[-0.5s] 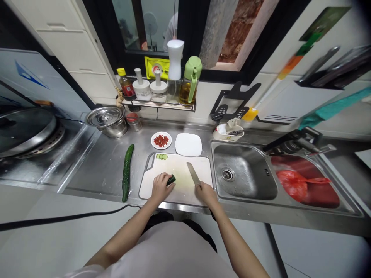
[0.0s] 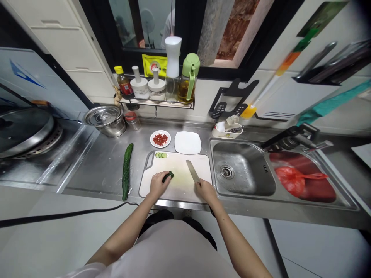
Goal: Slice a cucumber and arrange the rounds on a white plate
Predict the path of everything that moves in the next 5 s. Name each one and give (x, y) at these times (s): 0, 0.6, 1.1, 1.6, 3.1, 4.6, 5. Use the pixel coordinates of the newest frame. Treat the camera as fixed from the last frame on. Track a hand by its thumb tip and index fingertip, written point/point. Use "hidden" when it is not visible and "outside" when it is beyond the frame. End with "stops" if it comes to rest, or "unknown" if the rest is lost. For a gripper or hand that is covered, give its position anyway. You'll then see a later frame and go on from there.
kitchen knife: (193, 173) (179, 173) (175, 173) (174, 172) (173, 173) stops
right hand: (198, 183)/(197, 184) (186, 181)/(186, 184) (182, 182)/(182, 184) (182, 181)/(182, 184) (181, 182)/(181, 184) (179, 181)/(178, 182) (178, 180)/(178, 181)

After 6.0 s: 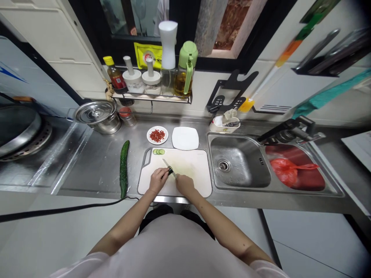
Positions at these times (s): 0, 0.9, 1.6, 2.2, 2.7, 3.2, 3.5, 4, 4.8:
kitchen knife: (170, 169) (172, 171) (172, 166) (185, 171) (186, 172) (187, 171) (187, 170) stops
round cucumber slice: hidden hidden hidden (171, 173) (175, 166) (172, 163) (166, 157) (164, 151) (164, 151)
left hand: (167, 172)/(170, 168) (167, 172)/(170, 168) (167, 172)/(169, 167) (170, 172)/(171, 168) (173, 166)/(172, 167) (169, 161)/(170, 159) (162, 157)/(163, 154) (161, 152)/(159, 148) (164, 153)/(163, 151)
right hand: (178, 178)/(177, 178) (180, 181)/(179, 181) (179, 175)/(180, 177) (191, 181)/(191, 183) (193, 181)/(192, 184) (193, 181)/(192, 183) (193, 180)/(192, 182) stops

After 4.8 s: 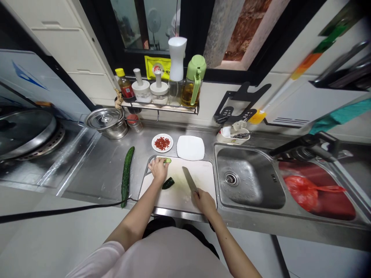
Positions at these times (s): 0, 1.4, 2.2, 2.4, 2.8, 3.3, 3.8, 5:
kitchen knife: (190, 180) (183, 183) (176, 183) (176, 183) (175, 181) (175, 181) stops
left hand: (168, 162)/(166, 160) (170, 185)/(173, 180) stops
right hand: (195, 192)/(195, 194) (189, 194)/(189, 196) (184, 193)/(184, 195) (183, 193)/(184, 194) (183, 192)/(183, 193) (182, 193)/(182, 193) (182, 191)/(182, 192) (180, 189)/(179, 189)

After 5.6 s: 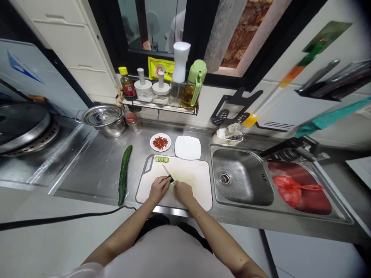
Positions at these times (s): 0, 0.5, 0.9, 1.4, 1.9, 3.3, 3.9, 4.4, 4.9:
kitchen knife: (170, 176) (172, 179) (169, 175) (172, 180) (169, 176) (189, 192) (191, 192) (191, 190) (190, 184)
round cucumber slice: hidden hidden hidden hidden hidden (186, 187) (189, 190) (189, 181) (177, 166)
left hand: (168, 182)/(171, 178) (168, 182)/(171, 178) (168, 183)/(171, 179) (168, 183)/(172, 178) (168, 183)/(171, 179) (184, 186)/(187, 184) (185, 186)/(187, 187) (188, 182)/(192, 180) (174, 164)/(176, 162)
right hand: (177, 185)/(176, 185) (180, 189)/(178, 190) (176, 184)/(175, 185) (180, 189)/(179, 190) (177, 185)/(175, 185) (192, 196)/(191, 195) (195, 194)/(193, 194) (197, 194)/(196, 193) (201, 193)/(201, 195)

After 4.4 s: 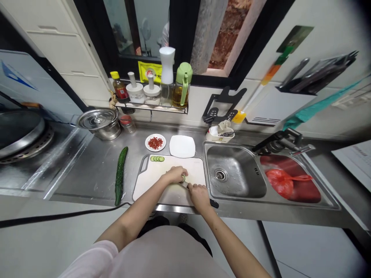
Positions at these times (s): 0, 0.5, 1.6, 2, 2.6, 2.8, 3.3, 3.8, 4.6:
kitchen knife: (186, 185) (185, 180) (187, 179) (186, 178) (183, 174) (182, 174) (173, 177) (169, 177) (170, 179)
round cucumber slice: (184, 177) (171, 164) (164, 158) stops
left hand: (182, 178)/(187, 176) (169, 162)/(171, 160) (161, 156)/(162, 158) (151, 155)/(150, 152) (156, 177)/(158, 174) (163, 182)/(164, 178) (164, 181)/(166, 176) stops
right hand: (191, 189)/(191, 189) (195, 188)/(196, 190) (196, 186)/(196, 187) (194, 186)/(194, 186) (189, 183)/(190, 185) (188, 183)/(189, 185) (180, 186)/(180, 186) (176, 187)/(177, 187) (178, 190)/(177, 191)

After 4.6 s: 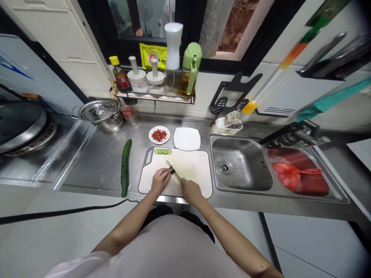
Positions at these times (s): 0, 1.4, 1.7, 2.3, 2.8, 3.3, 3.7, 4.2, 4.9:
kitchen knife: (175, 172) (172, 170) (173, 170) (171, 169) (170, 167) (173, 172) (175, 174) (176, 176) (180, 180)
left hand: (169, 174)/(172, 170) (169, 174)/(172, 170) (169, 174)/(172, 170) (169, 173)/(172, 170) (169, 174)/(172, 170) (169, 174)/(171, 170) (169, 173)/(170, 168) (177, 166)/(176, 162) (178, 164)/(180, 163)
right hand: (183, 184)/(183, 184) (179, 178)/(178, 178) (179, 178)/(178, 179) (178, 177)/(177, 177) (177, 176)/(176, 176) (181, 181)/(180, 182) (183, 184)/(182, 184) (181, 181)/(179, 181) (186, 187)/(186, 188)

